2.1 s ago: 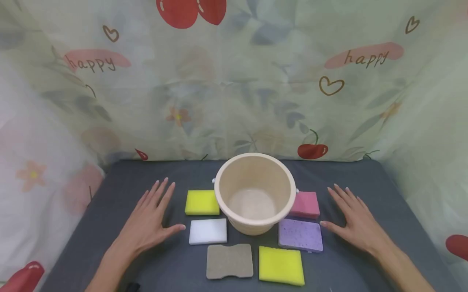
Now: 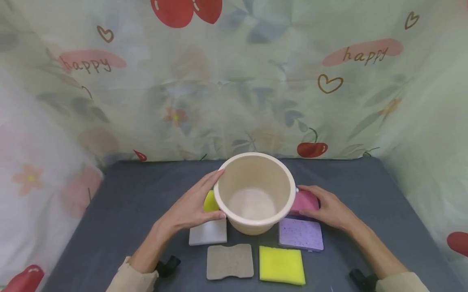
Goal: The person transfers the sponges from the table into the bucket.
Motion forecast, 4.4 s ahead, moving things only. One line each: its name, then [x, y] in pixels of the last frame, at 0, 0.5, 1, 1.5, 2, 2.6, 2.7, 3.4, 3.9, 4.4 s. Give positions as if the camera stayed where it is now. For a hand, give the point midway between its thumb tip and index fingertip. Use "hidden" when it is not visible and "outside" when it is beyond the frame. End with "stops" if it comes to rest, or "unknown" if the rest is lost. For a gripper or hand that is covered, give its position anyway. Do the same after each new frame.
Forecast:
pink sponge: [304, 202] [304, 202] [307, 199] [313, 194] [319, 186] [321, 178] [322, 176] [318, 167] [299, 166] [284, 165]
right hand: [295, 197] [295, 198] [298, 196] [304, 191] [313, 185] [316, 176] [316, 176] [311, 167] [294, 165] [281, 165]

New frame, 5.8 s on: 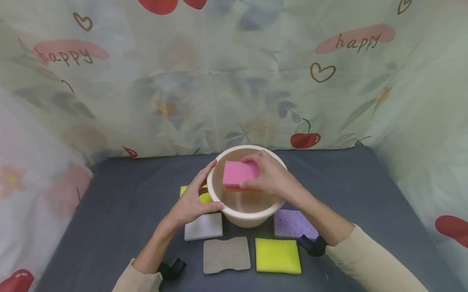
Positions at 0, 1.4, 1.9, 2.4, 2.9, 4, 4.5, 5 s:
pink sponge: [242, 174] [241, 180] [247, 191] stops
right hand: [241, 172] [241, 177] [242, 179] [241, 175] [243, 172] [270, 176] [285, 181] [294, 186]

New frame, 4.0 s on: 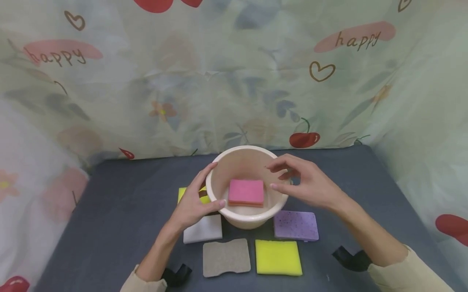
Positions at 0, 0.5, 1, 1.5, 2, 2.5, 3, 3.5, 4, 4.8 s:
purple sponge: [296, 225] [296, 225] [296, 225] [296, 225] [296, 225] [296, 225] [296, 225] [296, 225] [296, 224] [301, 216]
right hand: [269, 177] [284, 182] [294, 187] [299, 195] [299, 201] [300, 208] [299, 214] [295, 218] [292, 222] [298, 217]

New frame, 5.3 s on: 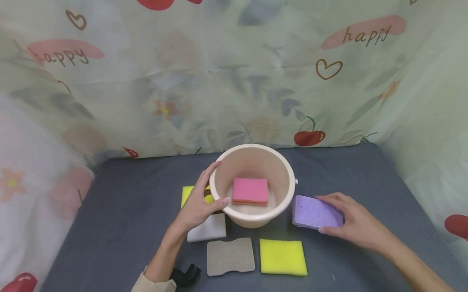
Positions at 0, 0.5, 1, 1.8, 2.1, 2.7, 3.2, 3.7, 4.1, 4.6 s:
purple sponge: [317, 213] [327, 209] [334, 197] [318, 187] [308, 183] [293, 181] [277, 178] [264, 176] [258, 181] [253, 189]
right hand: [313, 212] [321, 207] [329, 196] [313, 187] [304, 184] [290, 181] [276, 178] [263, 177] [257, 180] [252, 186]

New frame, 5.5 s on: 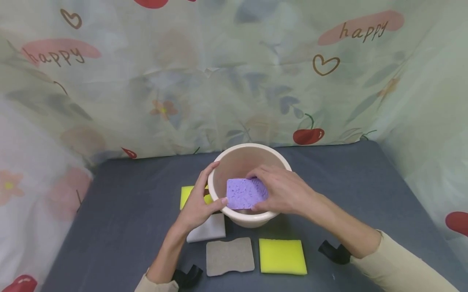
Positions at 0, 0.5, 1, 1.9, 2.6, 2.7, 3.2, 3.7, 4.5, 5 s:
purple sponge: [248, 194] [252, 206] stops
right hand: [249, 193] [250, 193] [250, 192] [274, 197] [287, 210] [287, 212] [291, 221] [290, 231] [285, 244] [281, 252]

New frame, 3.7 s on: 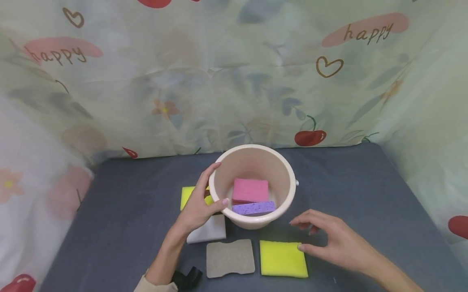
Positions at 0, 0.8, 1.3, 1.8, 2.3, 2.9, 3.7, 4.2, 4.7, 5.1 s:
yellow sponge: [283, 259] [283, 259] [283, 259] [280, 263] [277, 266] [278, 266] [275, 272] [274, 267] [274, 254] [276, 240]
right hand: [291, 233] [286, 246] [282, 254] [275, 260] [271, 261] [270, 261] [268, 265] [267, 262] [268, 249] [269, 235]

